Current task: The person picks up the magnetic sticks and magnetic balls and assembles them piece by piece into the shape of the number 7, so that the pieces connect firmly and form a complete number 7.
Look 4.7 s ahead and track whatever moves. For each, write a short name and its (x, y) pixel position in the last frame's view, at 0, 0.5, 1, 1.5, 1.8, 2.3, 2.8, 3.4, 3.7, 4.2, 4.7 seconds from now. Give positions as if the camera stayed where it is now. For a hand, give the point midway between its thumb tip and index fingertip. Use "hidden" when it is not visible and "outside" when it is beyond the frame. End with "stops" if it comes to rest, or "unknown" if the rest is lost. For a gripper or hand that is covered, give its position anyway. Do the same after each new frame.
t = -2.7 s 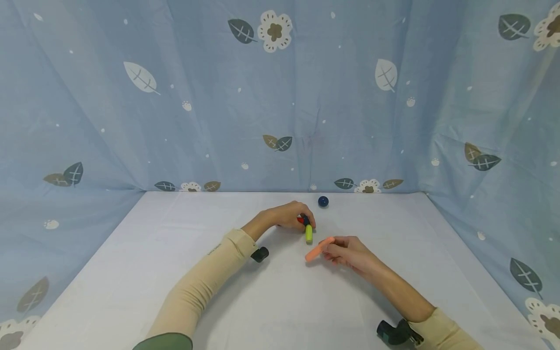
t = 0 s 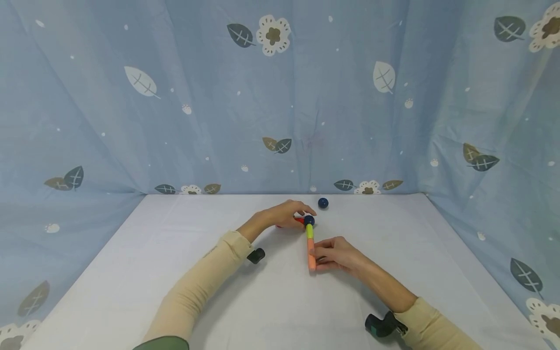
left hand: (308, 223) (290, 220) (283, 220) stops
right hand: (311, 252) (311, 249) (310, 244) (309, 242) (312, 238) (323, 223) (330, 208) (326, 204) stops

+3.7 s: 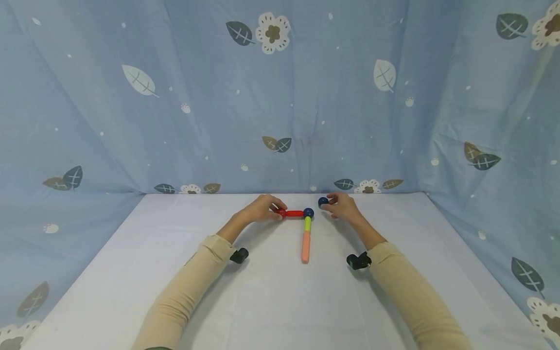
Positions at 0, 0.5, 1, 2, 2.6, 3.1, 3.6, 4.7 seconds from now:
dark blue magnetic ball: (323, 202) (323, 202) (323, 203) (328, 214) (329, 220) (326, 226) (325, 232) (323, 243)
right hand: (324, 203) (322, 203) (322, 204) (327, 216) (328, 222) (325, 228) (324, 234) (321, 246)

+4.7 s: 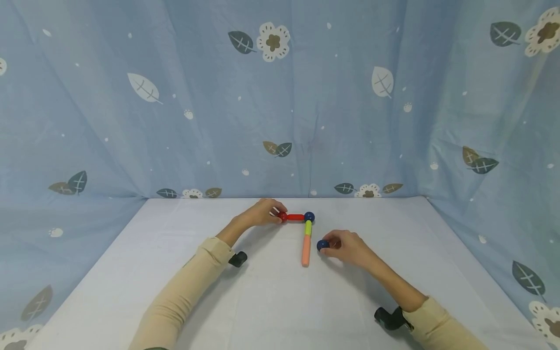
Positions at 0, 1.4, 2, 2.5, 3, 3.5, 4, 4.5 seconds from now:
dark blue magnetic ball: (323, 246) (317, 263) (316, 266) (314, 268) (312, 269) (311, 268) (309, 268) (306, 268)
left hand: (282, 219) (297, 240) (304, 241) (307, 248) stops
right hand: (321, 249) (316, 268) (314, 271) (312, 272) (310, 274) stops

